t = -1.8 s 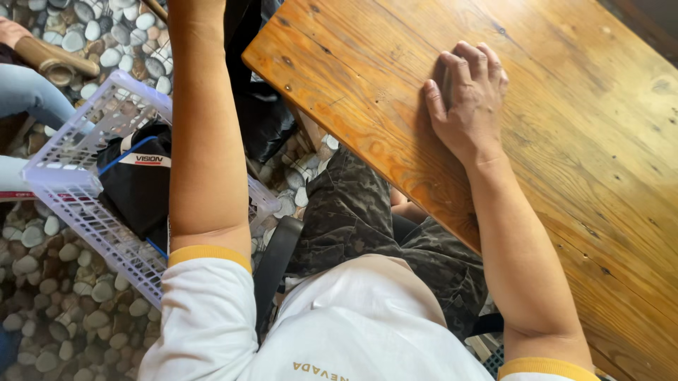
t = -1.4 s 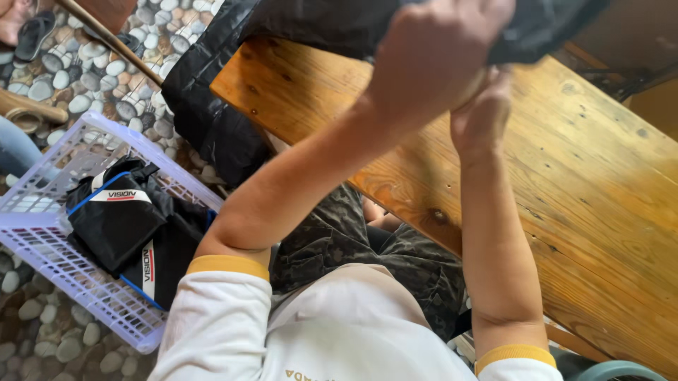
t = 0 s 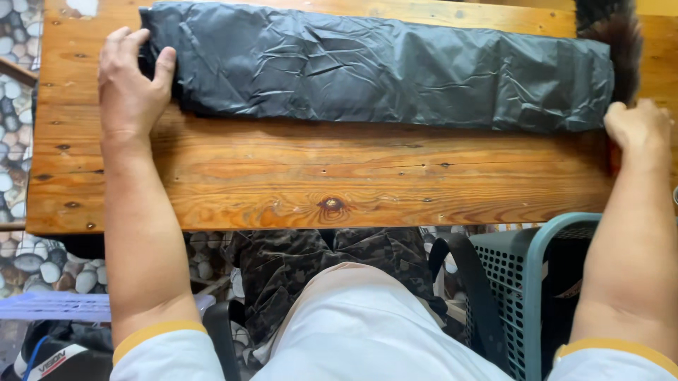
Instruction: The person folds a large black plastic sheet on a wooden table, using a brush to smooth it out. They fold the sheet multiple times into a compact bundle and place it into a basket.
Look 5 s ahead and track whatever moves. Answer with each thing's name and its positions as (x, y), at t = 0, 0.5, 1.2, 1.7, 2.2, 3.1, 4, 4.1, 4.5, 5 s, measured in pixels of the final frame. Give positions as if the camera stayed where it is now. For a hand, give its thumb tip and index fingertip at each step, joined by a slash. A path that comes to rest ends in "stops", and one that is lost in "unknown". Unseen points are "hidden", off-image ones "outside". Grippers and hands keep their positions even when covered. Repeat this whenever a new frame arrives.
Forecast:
black plastic sheet: (379, 68) (380, 69) (390, 75) (390, 75) (390, 75) (390, 75) (381, 110) (390, 118) (376, 150) (355, 107)
feather duster with orange handle: (622, 61) (634, 60) (344, 117) (353, 125) (444, 119) (516, 112) (575, 106) (596, 108) (637, 116) (617, 89)
left hand: (174, 54)/(149, 32) (156, 40)/(148, 31) (166, 22)/outside (255, 77)/(233, 27) (336, 128)/(346, 72) (344, 156)/(348, 127) (304, 154)/(324, 133) (308, 145)/(323, 130) (291, 113)/(300, 93) unknown
right hand: (622, 106)/(643, 105) (633, 78)/(624, 91) (395, 193)/(395, 155) (394, 213)/(389, 172) (442, 195)/(438, 174) (468, 176)/(469, 172) (524, 138)/(522, 129) (542, 143)/(537, 131) (590, 142)/(583, 136) (552, 121)/(561, 119)

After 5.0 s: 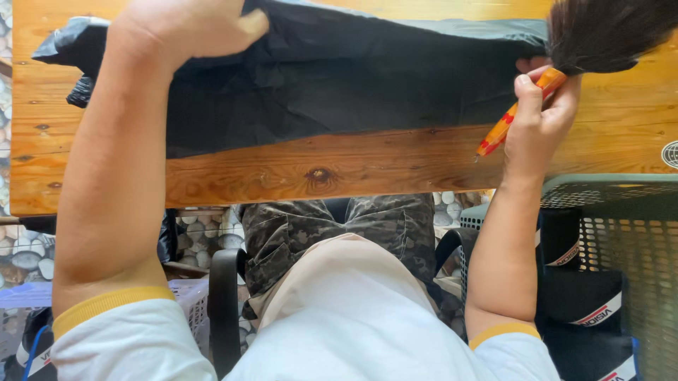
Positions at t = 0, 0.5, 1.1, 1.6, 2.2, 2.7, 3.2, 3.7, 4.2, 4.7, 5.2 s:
black plastic sheet: (328, 76) (331, 68) (332, 66) (332, 29) (323, 91) (343, 71) (318, 64) (318, 64) (318, 64) (318, 64) (345, 62)
feather duster with orange handle: (588, 40) (606, 56) (451, 48) (546, 41) (485, 72) (564, 73) (591, 92) (424, 93) (282, 141) (483, 87) (495, 89)
right hand: (525, 80)/(535, 77) (529, 93)/(531, 93) (408, 105)/(410, 99) (483, 65)/(496, 66) (407, 113)/(417, 114) (451, 66)/(448, 55) (510, 125)/(514, 118) (418, 162)/(420, 166) (340, 209)/(333, 193) (446, 152)/(441, 165) (441, 145)/(438, 155)

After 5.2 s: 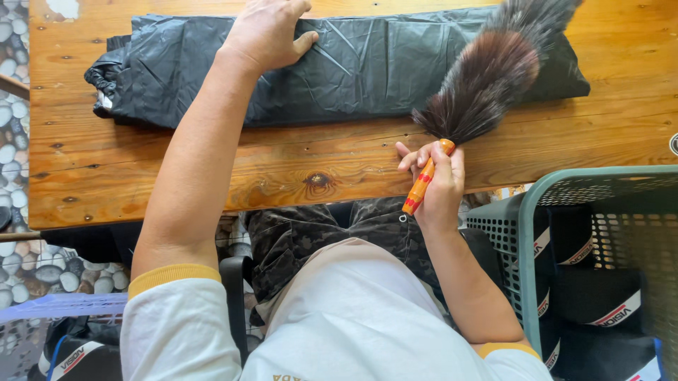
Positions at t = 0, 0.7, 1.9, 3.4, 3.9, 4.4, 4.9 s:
feather duster with orange handle: (485, 87) (586, 109) (482, 83) (471, 95) (339, 115) (338, 116) (365, 117)
left hand: (317, 38)/(307, 12) (322, 40)/(309, 51) (333, 107)/(307, 58) (368, 149)/(384, 127) (340, 169)/(348, 164) (316, 195)/(302, 167) (317, 192)/(305, 163)
right hand: (436, 145)/(434, 155) (513, 170)/(518, 166) (459, 144)/(463, 155) (463, 171)/(462, 146) (396, 189)/(401, 154) (398, 185)/(403, 153) (400, 193)/(405, 163)

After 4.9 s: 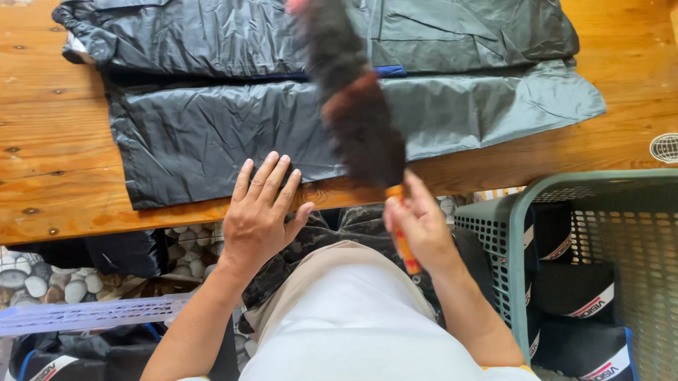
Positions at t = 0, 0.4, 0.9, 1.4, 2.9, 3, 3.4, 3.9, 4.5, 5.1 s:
black plastic sheet: (323, 85) (323, 85) (323, 85) (323, 85) hidden hidden (345, 86) (345, 86) (345, 86) (343, 73)
feather duster with orange handle: (360, 122) (284, 152) (417, 110) (388, 115) (494, 75) (494, 75) (459, 91) (297, 118) (485, 102) (510, 96)
right hand: (397, 202)/(401, 170) (349, 238)/(343, 193) (405, 192)/(406, 171) (377, 213)/(380, 178) (453, 156)/(461, 131) (455, 156)/(462, 129) (439, 176)/(450, 139) (318, 241)/(310, 194) (439, 173)/(452, 150) (451, 173)/(461, 151)

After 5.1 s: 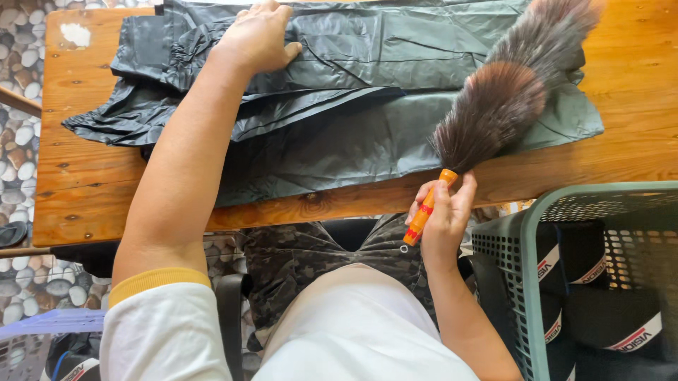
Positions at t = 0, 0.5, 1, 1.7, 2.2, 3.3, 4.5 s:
black plastic sheet: (344, 95) (343, 96) (338, 98) (326, 103) (326, 103) (326, 103) (338, 97)
feather duster with orange handle: (496, 108) (499, 108) (500, 116) (375, 139) (446, 132) (366, 125) (535, 104)
left hand: (300, 46)/(288, 19) (311, 27)/(301, 19) unknown
right hand: (442, 184)/(453, 163) (442, 183)/(452, 161) (450, 189)/(457, 175) (362, 239)/(368, 193) (396, 216)/(410, 187) (382, 214)/(386, 182) (448, 179)/(466, 163)

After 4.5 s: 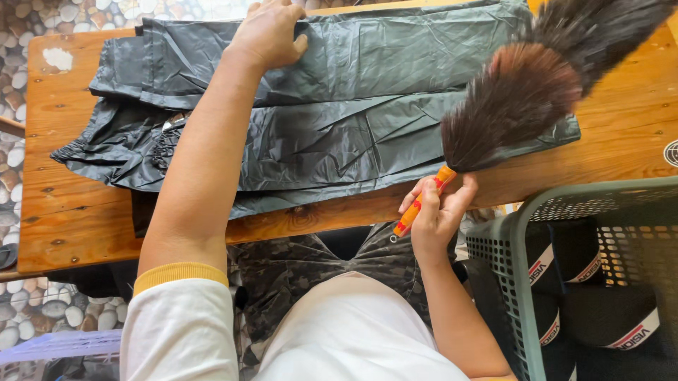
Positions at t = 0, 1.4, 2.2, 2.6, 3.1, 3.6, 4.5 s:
black plastic sheet: (323, 106) (277, 139) (277, 139) (277, 139) (277, 139) (277, 139) (309, 112)
feather duster with orange handle: (514, 106) (419, 110) (267, 167) (443, 114) (405, 115) (514, 108) (514, 99)
left hand: (305, 40)/(303, 17) (327, 204)/(301, 163) (322, 206)/(305, 178) (323, 201)/(300, 163) (306, 191)/(299, 163) (297, 181)/(301, 152) (257, 78)/(244, 40)
right hand: (433, 183)/(450, 167) (401, 208)/(410, 175) (357, 239)/(352, 202) (422, 199)/(431, 170) (382, 203)/(384, 174) (461, 180)/(471, 157) (455, 189)/(473, 162)

